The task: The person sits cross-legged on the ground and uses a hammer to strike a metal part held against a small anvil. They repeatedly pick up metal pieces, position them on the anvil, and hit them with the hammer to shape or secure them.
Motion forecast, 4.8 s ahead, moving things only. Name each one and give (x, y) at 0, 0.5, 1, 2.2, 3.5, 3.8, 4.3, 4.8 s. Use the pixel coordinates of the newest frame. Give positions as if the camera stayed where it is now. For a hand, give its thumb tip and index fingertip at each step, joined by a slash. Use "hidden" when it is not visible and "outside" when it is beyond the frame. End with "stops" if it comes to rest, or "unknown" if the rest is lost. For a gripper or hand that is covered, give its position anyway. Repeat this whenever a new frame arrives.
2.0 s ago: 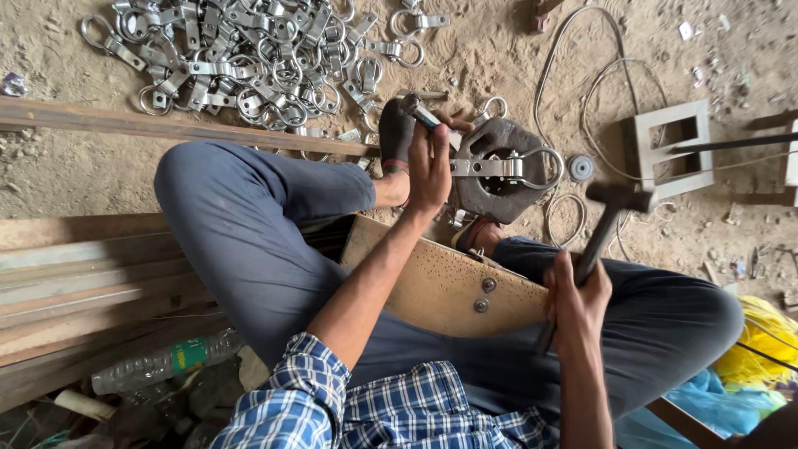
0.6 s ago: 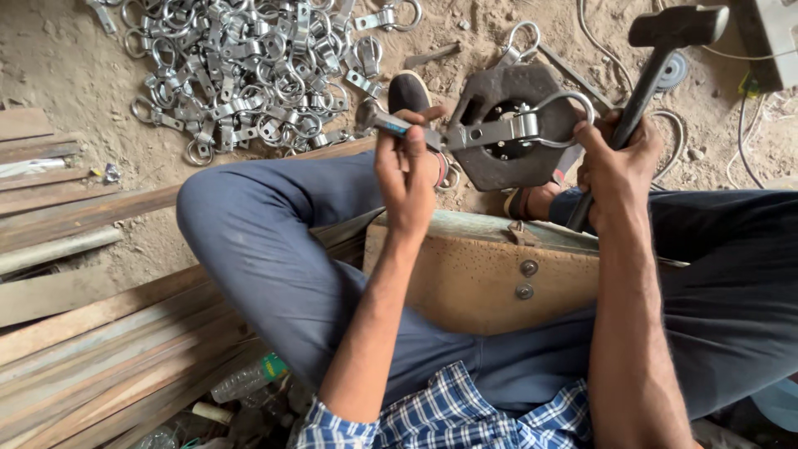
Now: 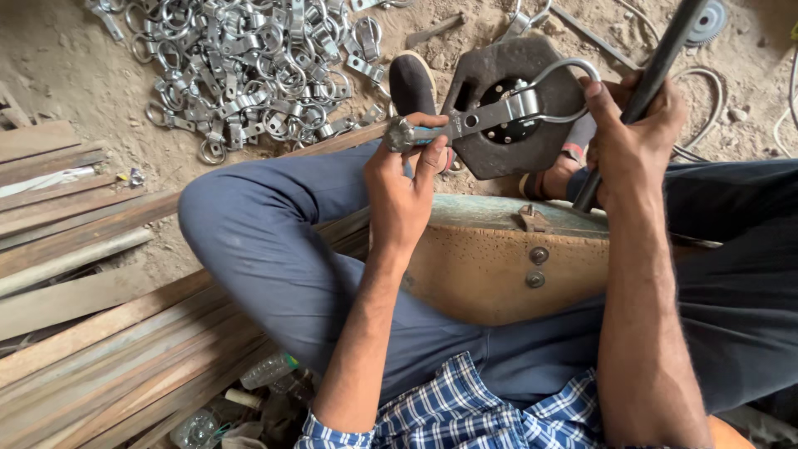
steel hammer with dark handle: (653, 72) (654, 70) (662, 72) (529, 200) (579, 13) (645, 53) (588, 191) (550, 184)
steel chisel with mushroomed head: (418, 133) (426, 134) (438, 137) (442, 153) (358, 214) (355, 211) (399, 227) (454, 220)
metal ring with folded strap: (521, 105) (523, 103) (524, 108) (480, 135) (483, 146) (495, 112) (515, 169) (497, 166)
left hand: (441, 138)/(439, 126) (455, 135)/(444, 121) (464, 140)/(458, 125) (457, 150)/(442, 124) (389, 229)/(385, 217) (385, 224)/(380, 213) (440, 241)/(419, 248) (485, 229)/(487, 207)
right hand: (591, 85)/(626, 90) (591, 87)/(640, 84) (587, 84)/(625, 81) (540, 245)/(547, 238) (522, 100)/(555, 79) (566, 94)/(603, 94) (538, 194)/(566, 201) (497, 190)/(520, 198)

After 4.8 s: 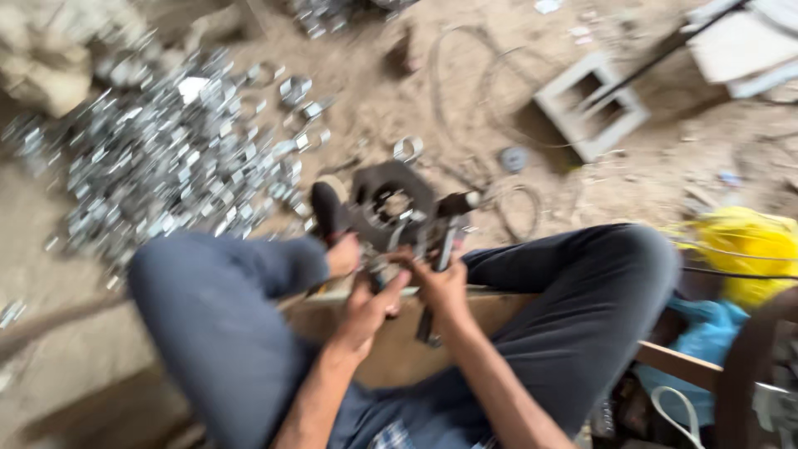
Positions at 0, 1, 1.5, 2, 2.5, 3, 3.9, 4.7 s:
steel hammer with dark handle: (445, 247) (441, 207) (422, 207) (410, 202) (410, 202) (410, 202) (426, 205) (460, 238)
steel chisel with mushroomed head: (378, 274) (356, 248) (351, 242) (354, 249) (354, 249) (356, 247) (310, 243) (340, 223)
metal ring with folded strap: (405, 233) (389, 236) (381, 230) (383, 229) (380, 226) (381, 223) (363, 238) (380, 233)
left hand: (403, 278)/(402, 262) (382, 244)/(380, 237) (384, 243)/(376, 235) (387, 248)/(373, 235) (386, 249)/(373, 236) (386, 245)/(375, 235) (336, 224)/(329, 219) (364, 207)/(346, 204)
right hand: (408, 253)/(426, 259) (452, 240)/(476, 192) (432, 250)/(449, 202) (396, 252)/(397, 248) (394, 252)/(392, 252) (395, 250)/(394, 254) (442, 231)/(441, 205) (465, 263)/(463, 248)

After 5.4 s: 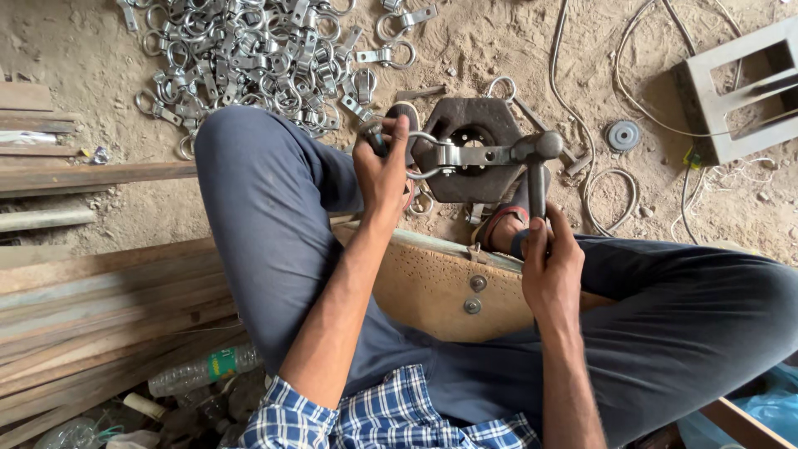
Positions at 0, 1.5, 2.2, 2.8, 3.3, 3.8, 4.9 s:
steel hammer with dark handle: (536, 190) (610, 213) (613, 211) (610, 210) (617, 216) (605, 222) (608, 211)
steel chisel with mushroomed head: (377, 137) (493, 127) (489, 129) (494, 128) (462, 114) (461, 129) (466, 130)
left hand: (402, 122)/(400, 135) (535, 135)/(513, 150) (531, 137)/(506, 151) (529, 114)/(521, 143) (481, 88)/(494, 114) (478, 100)/(492, 123) (491, 106)/(499, 130)
right hand: (537, 222)/(539, 201) (614, 232)/(597, 206) (619, 234)/(595, 207) (616, 235)/(616, 205) (624, 237)/(606, 206) (620, 236)/(599, 208) (596, 230)/(588, 208)

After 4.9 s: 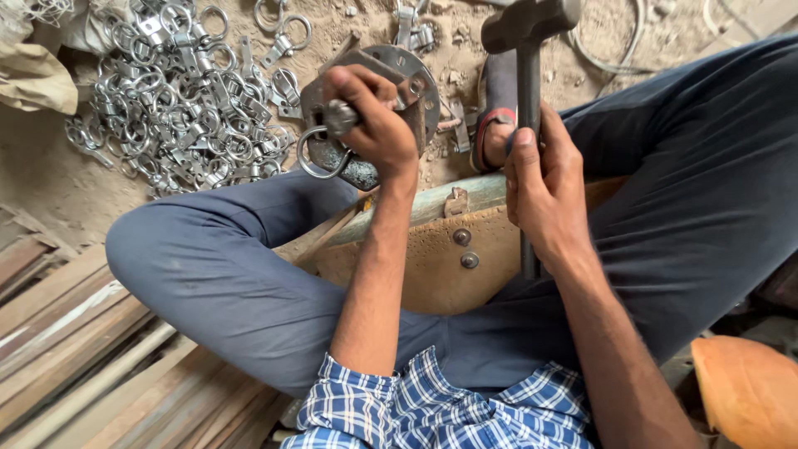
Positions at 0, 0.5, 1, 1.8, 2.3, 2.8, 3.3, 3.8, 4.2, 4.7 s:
steel hammer with dark handle: (529, 100) (503, 135) (447, 122) outside (544, 205) (553, 183) (580, 164) (559, 174) (542, 173) (538, 174)
steel chisel with mushroomed head: (343, 116) (397, 85) (433, 59) (436, 62) (396, 95) (294, 170) (318, 28) (368, 100) (344, 281) (340, 315)
metal ring with folded strap: (339, 142) (379, 116) (397, 102) (398, 100) (390, 111) (398, 102) (412, 68) (363, 132) (371, 117) (371, 117)
left hand: (344, 80)/(378, 89) (390, 51)/(419, 60) (443, 52)/(425, 21) (433, 46)/(434, 33) (385, 65)/(419, 74) (306, 146)/(311, 157) (345, 32)/(319, 33) (389, 82)/(402, 75) (356, 245)/(365, 236) (351, 282)/(356, 284)
right hand: (523, 131)/(512, 106) (499, 184)/(496, 143) (465, 167)/(468, 167) (633, 206)/(618, 167) (563, 233)/(532, 237) (583, 188)/(530, 200) (622, 170)/(554, 187) (593, 180)/(533, 190) (570, 169)/(524, 187) (570, 166)/(528, 184)

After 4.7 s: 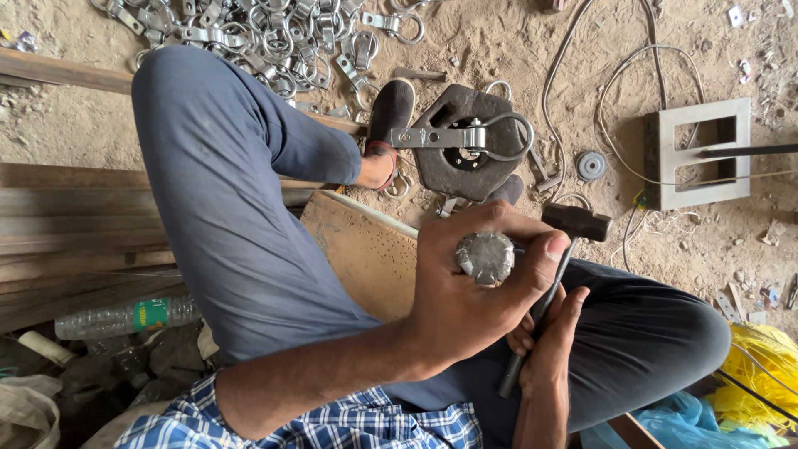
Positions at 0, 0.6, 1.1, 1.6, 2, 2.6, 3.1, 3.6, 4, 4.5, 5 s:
steel hammer with dark handle: (551, 277) (548, 272) (518, 200) (509, 162) (533, 134) (484, 81) (484, 74) (484, 71) (478, 73) (474, 70) (471, 72)
steel chisel with mushroomed head: (485, 258) (402, 263) (458, 250) (483, 210) (485, 183) (440, 130) (436, 126) (436, 126) (433, 128) (429, 127) (458, 122)
metal ring with folded strap: (471, 137) (471, 137) (471, 137) (471, 137) (471, 137) (441, 132) (436, 132) (432, 133) (426, 133) (398, 133) (435, 133)
left hand: (556, 245)/(549, 249) (430, 271)/(434, 279) (458, 268)/(435, 178) (485, 242)/(459, 140) (387, 127)/(378, 111) (409, 120)/(411, 115) (410, 117)/(416, 118) (410, 118)/(416, 119) (412, 120)/(417, 119) (395, 123)/(390, 88) (473, 142)/(464, 104)
right hand: (587, 289)/(529, 277) (571, 282)/(518, 271) (488, 232)/(487, 216) (490, 195)/(488, 197) (497, 173)/(504, 172) (457, 117)/(463, 120) (459, 112)/(467, 116) (458, 110)/(467, 115) (455, 112)/(465, 115) (444, 110)/(459, 116) (443, 108)/(456, 113)

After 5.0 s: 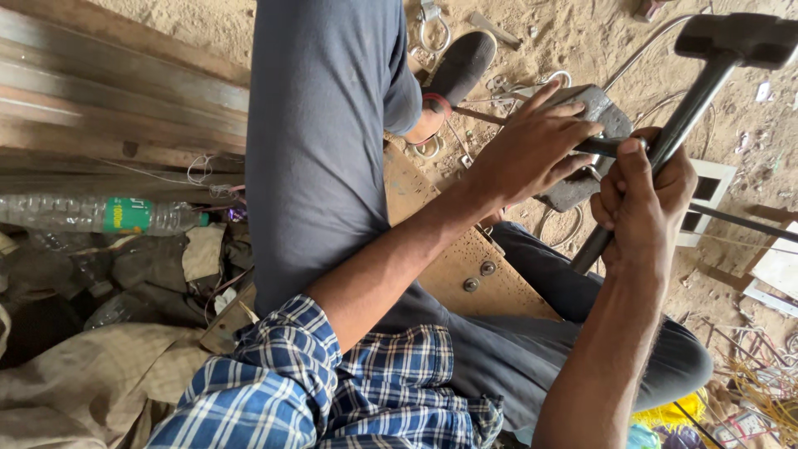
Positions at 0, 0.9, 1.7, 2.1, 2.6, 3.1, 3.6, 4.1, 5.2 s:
steel hammer with dark handle: (686, 115) (701, 200) (657, 267) (676, 302) (601, 272) (606, 266) (606, 259) (600, 258) (640, 231)
steel chisel with mushroomed head: (605, 147) (587, 158) (596, 164) (580, 136) (585, 155) (619, 166) (627, 162) (627, 153) (582, 153)
metal ring with folded strap: (591, 160) (591, 160) (591, 160) (591, 160) (591, 160) (538, 129) (533, 128) (532, 128) (590, 169)
left hand: (589, 166)/(602, 123) (585, 140)/(614, 84) (586, 148)/(610, 117) (624, 107)/(634, 86) (626, 147)/(601, 162) (643, 149)/(630, 134) (645, 144)/(623, 131) (641, 147)/(636, 116) (603, 136)/(604, 133)
right hand: (628, 138)/(628, 145) (682, 232)/(637, 226) (645, 287)/(603, 295) (665, 326)/(616, 311) (602, 291)/(561, 285) (606, 288)/(567, 282) (609, 284)/(566, 280) (605, 283)/(563, 281) (620, 266)/(577, 284)

